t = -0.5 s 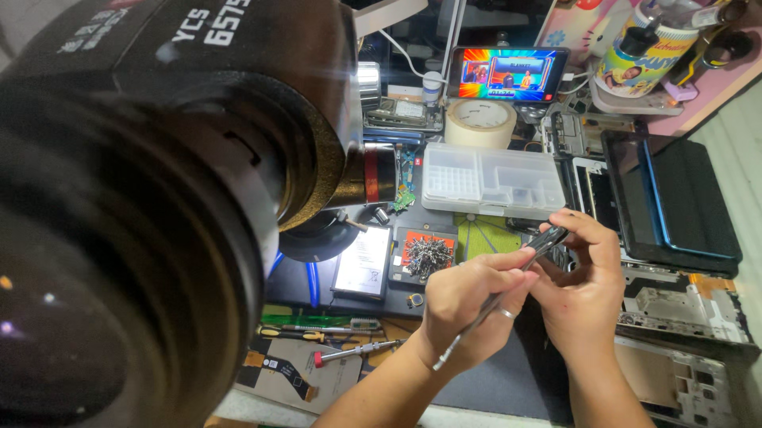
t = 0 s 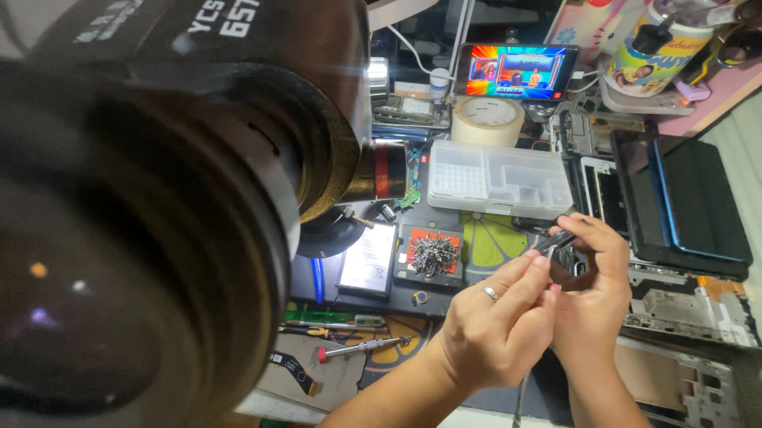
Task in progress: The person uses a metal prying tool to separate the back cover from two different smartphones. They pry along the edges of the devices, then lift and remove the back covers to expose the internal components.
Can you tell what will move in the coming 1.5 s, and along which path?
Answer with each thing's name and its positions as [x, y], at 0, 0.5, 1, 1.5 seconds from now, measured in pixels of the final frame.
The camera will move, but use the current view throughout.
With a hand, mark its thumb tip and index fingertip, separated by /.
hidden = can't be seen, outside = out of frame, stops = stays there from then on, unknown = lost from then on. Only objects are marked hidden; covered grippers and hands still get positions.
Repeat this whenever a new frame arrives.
black smartphone: [564, 254] [552, 248] [548, 250] [549, 256]
metal prying tool: [522, 390] [457, 340] [458, 278] [463, 377]
left hand: [550, 297]/[541, 295] [531, 273]/[514, 273] [522, 257]/[498, 262] [527, 293]/[509, 297]
right hand: [531, 261]/[566, 225] [516, 268]/[557, 224] [511, 268]/[549, 222] [503, 275]/[542, 224]

